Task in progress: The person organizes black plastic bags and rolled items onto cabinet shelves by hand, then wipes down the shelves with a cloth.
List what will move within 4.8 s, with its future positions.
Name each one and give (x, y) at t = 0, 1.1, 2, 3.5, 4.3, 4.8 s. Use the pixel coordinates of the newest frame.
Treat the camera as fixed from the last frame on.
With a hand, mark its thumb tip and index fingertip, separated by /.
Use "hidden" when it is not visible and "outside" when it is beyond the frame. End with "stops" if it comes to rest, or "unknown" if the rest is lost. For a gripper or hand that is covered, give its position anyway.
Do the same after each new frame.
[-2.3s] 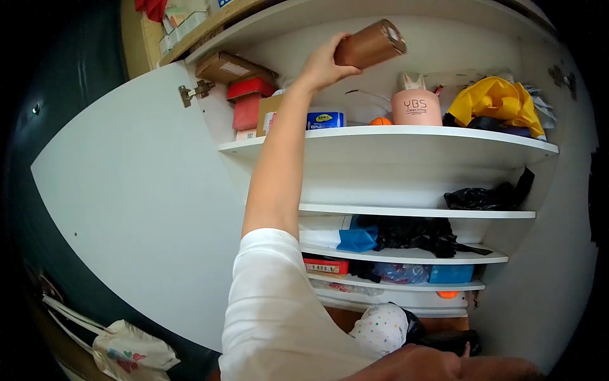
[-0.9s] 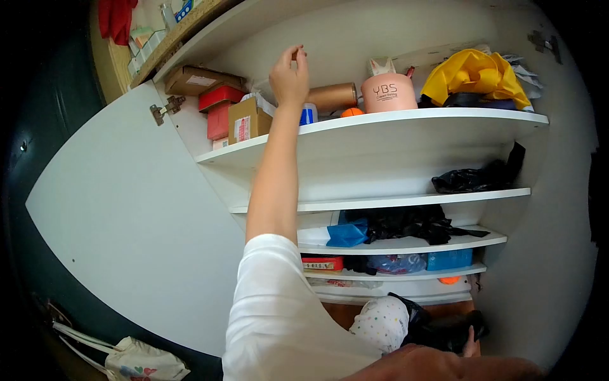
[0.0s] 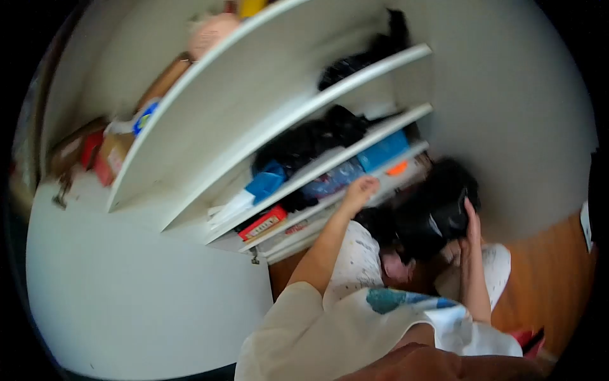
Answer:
stack of flat black plastic bags: (436, 210) (440, 221) (427, 217) (479, 184) (479, 191) (477, 185)
left hand: (377, 185)/(377, 183) (410, 200)/(416, 197) (441, 252)/(448, 234) (404, 118)/(408, 99) (387, 139)/(394, 126) (362, 72)/(357, 58)
right hand: (467, 199)/(460, 196) (478, 232)/(472, 222) (440, 234)/(451, 220) (573, 179)/(571, 163) (550, 203)/(553, 184) unknown

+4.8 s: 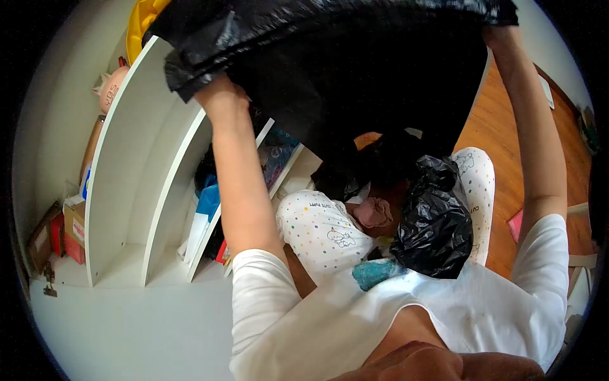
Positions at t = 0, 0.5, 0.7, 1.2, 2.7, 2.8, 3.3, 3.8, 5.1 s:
stack of flat black plastic bags: (357, 67) (399, 74) (490, 120) (519, 212) (410, 144) (413, 144) (434, 179) (431, 196) (437, 185)
left hand: (208, 45)/(204, 39) (274, 75)/(277, 33) (358, 93)/(362, 82) (446, 172)/(437, 185) (367, 99)/(359, 97) (401, 115)/(389, 111) (400, 154)/(394, 142) (377, 142)/(373, 123) (422, 163)/(417, 142)
right hand: outside outside (545, 62)/(538, 59) (591, 174)/(587, 169) (499, 94)/(494, 87) (443, 90)/(437, 71) (418, 142)/(425, 134) (412, 170)/(418, 150) (421, 142)/(413, 124)

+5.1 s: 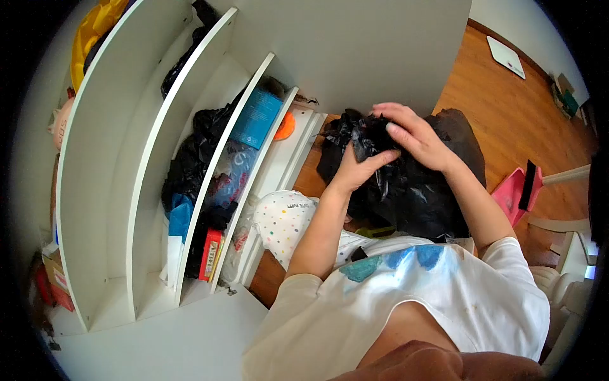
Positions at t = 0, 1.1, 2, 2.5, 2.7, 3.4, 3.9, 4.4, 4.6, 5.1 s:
stack of flat black plastic bags: (414, 176) (515, 89) (441, 177) (440, 183) (453, 192) (465, 219) (469, 205) (464, 221) (465, 224) (460, 215)
left hand: (395, 154)/(387, 131) (415, 140)/(391, 103) (367, 173)/(370, 152) (377, 168)/(378, 148) (379, 153)/(378, 133) (409, 179)/(411, 150) (403, 157)/(406, 147) (394, 202)/(397, 199) (396, 224)/(399, 197) (401, 186)/(404, 163)

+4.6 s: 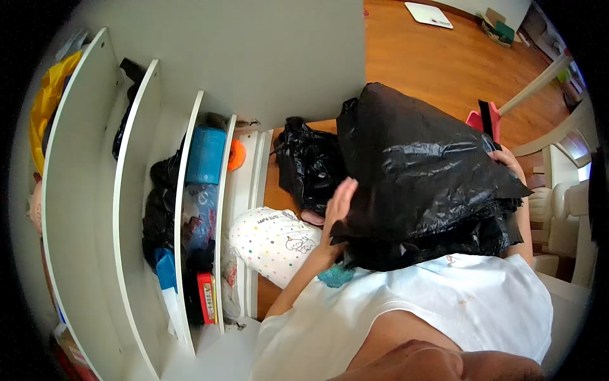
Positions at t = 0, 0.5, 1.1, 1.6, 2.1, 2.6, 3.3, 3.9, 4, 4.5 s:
stack of flat black plastic bags: (428, 181) (420, 175) (399, 180) (431, 133) (418, 235) (398, 149) (394, 148) (396, 141) (394, 143) (394, 130)
left hand: (360, 207)/(353, 181) (348, 169)/(344, 148) (337, 186)/(341, 175) (295, 109)/(295, 100) (314, 259)/(327, 239) (330, 203)/(337, 186) (354, 200)/(324, 175) (377, 195)/(380, 160) (376, 190)/(382, 168) (378, 179)/(385, 167)
right hand: (492, 155)/(487, 148) (486, 154)/(482, 153) (456, 156)/(473, 136) (510, 113)/(503, 97) (528, 197)/(523, 177) (479, 149)/(468, 139) (456, 138)/(462, 137) (460, 140)/(466, 139) (461, 141)/(466, 137) (437, 163)/(405, 123)

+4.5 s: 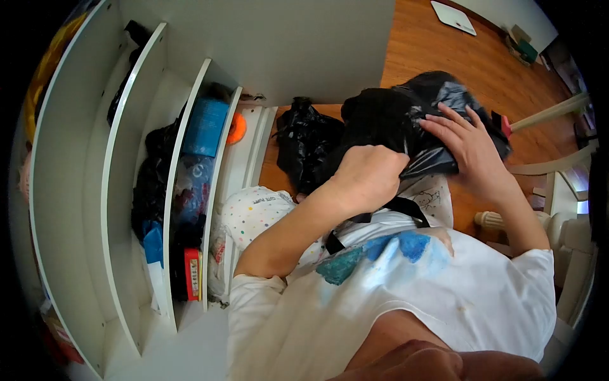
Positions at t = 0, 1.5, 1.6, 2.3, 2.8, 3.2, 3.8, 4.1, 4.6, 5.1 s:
stack of flat black plastic bags: (414, 129) (380, 169) (379, 170) (387, 159) (384, 166) (309, 131) (27, 161) (58, 110) (116, 97) (118, 108)
left hand: (390, 176)/(398, 165) (303, 152)/(335, 142) (290, 160)/(321, 147) (320, 166)/(315, 152) (334, 186)/(340, 177) (242, 149)/(238, 139) unknown
right hand: (451, 170)/(428, 124) (417, 137)/(395, 113) (419, 141)/(398, 110) (482, 171)/(476, 142) (433, 191)/(417, 147) (399, 71)/(363, 40) unknown

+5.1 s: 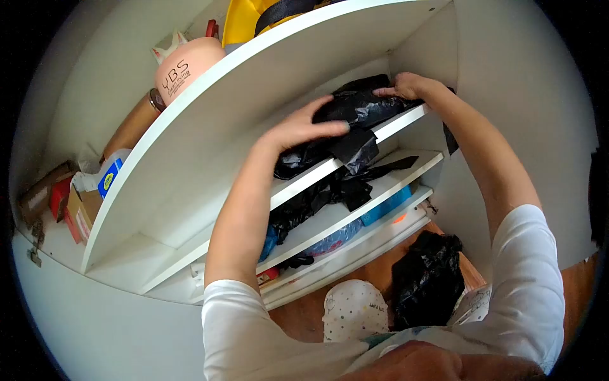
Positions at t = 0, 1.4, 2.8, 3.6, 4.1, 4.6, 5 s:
stack of flat black plastic bags: (347, 119) (364, 108) (340, 120) stops
crumpled black plastic bag: (426, 279) (426, 279) (426, 279) (433, 284) (416, 254) (416, 295) (494, 247)
left hand: (342, 129)/(328, 98) (333, 142)/(348, 110) (410, 205)/(417, 202) (405, 275)/(404, 272) (404, 252)/(416, 245) (392, 268)/(407, 261) (433, 296)/(425, 271)
right hand: (377, 94)/(398, 95) (414, 70)/(418, 72) (471, 314)/(477, 306) (467, 294)/(471, 286) (457, 302)/(476, 266) (447, 325)/(459, 298) (506, 276)/(501, 273)

